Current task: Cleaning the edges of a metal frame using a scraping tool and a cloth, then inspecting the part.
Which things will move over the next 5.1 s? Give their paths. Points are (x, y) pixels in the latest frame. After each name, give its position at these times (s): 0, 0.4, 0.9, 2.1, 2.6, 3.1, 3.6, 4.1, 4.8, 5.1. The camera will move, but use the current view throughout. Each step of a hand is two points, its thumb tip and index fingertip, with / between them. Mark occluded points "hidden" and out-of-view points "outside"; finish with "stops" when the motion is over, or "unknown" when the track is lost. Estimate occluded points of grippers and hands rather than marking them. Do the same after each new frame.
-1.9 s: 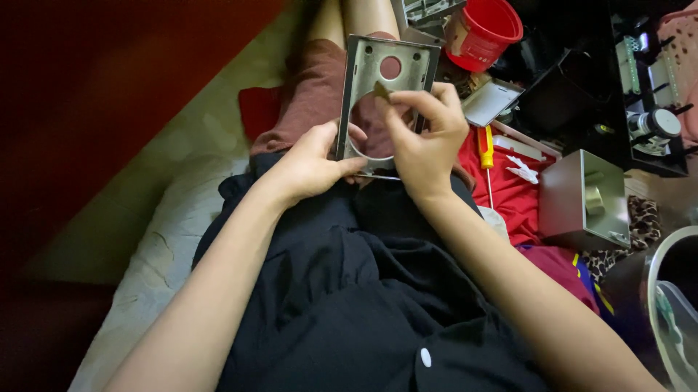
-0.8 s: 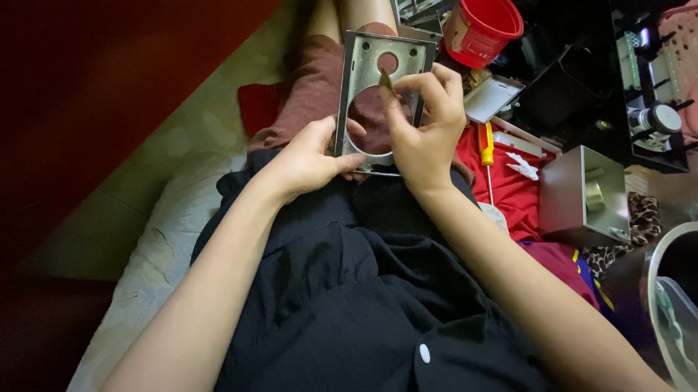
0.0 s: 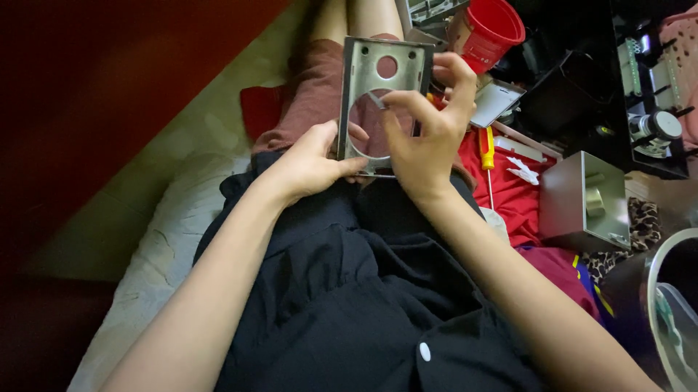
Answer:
silver frame with two round holes: (384, 107) (388, 107) (390, 103) (388, 106) (389, 107) (387, 109) (387, 109) (388, 108) (384, 112) (370, 110)
small flat scraper: (376, 100) (345, 123) (349, 120) (373, 88) (360, 100) (376, 98) (390, 97) (552, 119) (503, 145) (479, 157)
reddish-brown cloth: (315, 102) (315, 102) (315, 102) (315, 102) (315, 102) (315, 102) (315, 102) (315, 102) (315, 102) (371, 114)
left hand: (361, 168)/(365, 145) (360, 171)/(363, 145) (366, 163)/(364, 144) (360, 165)/(367, 141) (362, 167)/(367, 140) (361, 166)/(366, 144) (361, 164)/(367, 142) (363, 160)/(368, 140) (363, 152)/(362, 134) (350, 134)/(351, 140)
right hand: (384, 115)/(386, 102) (355, 128)/(358, 123) (358, 112)/(361, 119) (380, 106)/(386, 99) (363, 117)/(374, 113) (380, 109)/(388, 105) (397, 108)/(399, 103) (559, 128)/(561, 125) (466, 161)/(489, 168) (453, 190)/(455, 192)

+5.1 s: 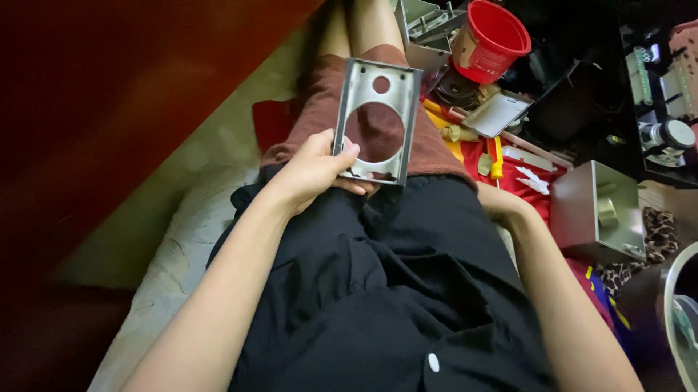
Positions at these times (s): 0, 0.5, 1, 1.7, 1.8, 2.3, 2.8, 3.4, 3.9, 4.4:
silver frame with two round holes: (376, 122) hidden hidden (339, 148) (339, 147) (341, 152) hidden hidden hidden (355, 162)
reddish-brown cloth: (376, 128) (394, 65) (339, 106) (323, 105) (322, 105) (338, 103) (344, 117) (334, 144) (327, 118) (324, 116)
left hand: (357, 145)/(358, 151) (352, 154)/(366, 150) (345, 149)/(362, 145) (358, 169)/(362, 154) (359, 175)/(365, 157) (366, 177)/(362, 148) (367, 163)/(360, 144) (340, 164)/(346, 146) (333, 160)/(346, 145) (351, 154)/(365, 143)
right hand: (461, 199)/(463, 201) (387, 125)/(388, 132) (320, 113)/(312, 94) (330, 71)/(333, 65) (332, 70)/(334, 64) (335, 128)/(328, 125) (392, 137)/(387, 156) (304, 132)/(308, 119) (300, 110)/(304, 90) (327, 76)/(330, 62)

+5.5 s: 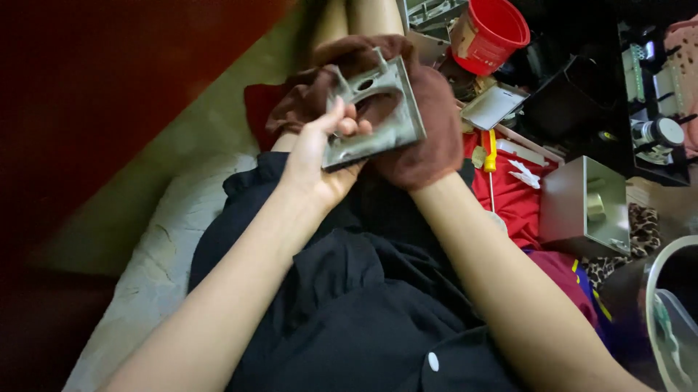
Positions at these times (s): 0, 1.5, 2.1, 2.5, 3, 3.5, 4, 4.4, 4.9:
silver frame with two round holes: (374, 113) hidden hidden hidden (339, 118) (349, 107) (353, 116) (339, 97) (382, 104)
reddish-brown cloth: (409, 114) (326, 116) (313, 113) (322, 101) (386, 92) (412, 136) (414, 132) (384, 114) (384, 114)
left hand: (336, 99)/(350, 109) (292, 144)/(312, 146) (323, 111)/(351, 113) (324, 102)/(356, 102) (304, 103)/(343, 103) (298, 85)/(339, 87) (316, 96)/(353, 101) (291, 89)/(333, 85) (332, 85)/(372, 106)
right hand: (368, 102)/(377, 82) (317, 99)/(318, 86) (319, 91)/(333, 82) (339, 80)/(352, 73) (448, 92)/(444, 93) (475, 130)/(467, 120) (519, 120)/(530, 119) (376, 130)/(381, 155) (444, 95)/(435, 114)

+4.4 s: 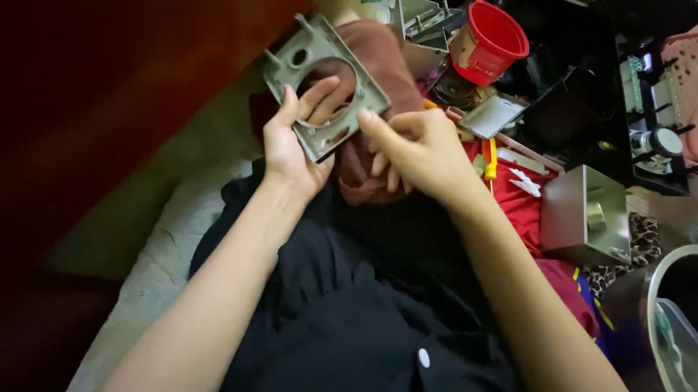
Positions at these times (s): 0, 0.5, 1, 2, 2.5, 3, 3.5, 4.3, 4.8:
silver frame with two round holes: (325, 87) (362, 90) (597, 97) (620, 185) stops
reddish-brown cloth: (376, 109) (376, 109) (377, 113) (383, 105) (382, 104) (379, 94) (376, 130) (379, 166) (382, 168)
shallow rectangular silver cover: (493, 115) (493, 115) (493, 115) (493, 115) (493, 115) (505, 108) (521, 76) (380, 111) (373, 113)
left hand: (286, 86)/(327, 82) (325, 81)/(366, 102) (337, 138)/(309, 117) (333, 133)/(308, 111) (279, 136)/(267, 130) (430, 143)/(416, 118) (484, 204)/(481, 204) (294, 125)/(288, 127) (271, 117)/(272, 120)
right hand: (369, 125)/(375, 150) (437, 90)/(429, 109) (554, 128)/(555, 119) (597, 161)/(575, 145) (559, 129)/(537, 135) (501, 128)/(486, 144) (504, 119)/(498, 119) (418, 110)/(410, 115) (417, 111)/(407, 116)

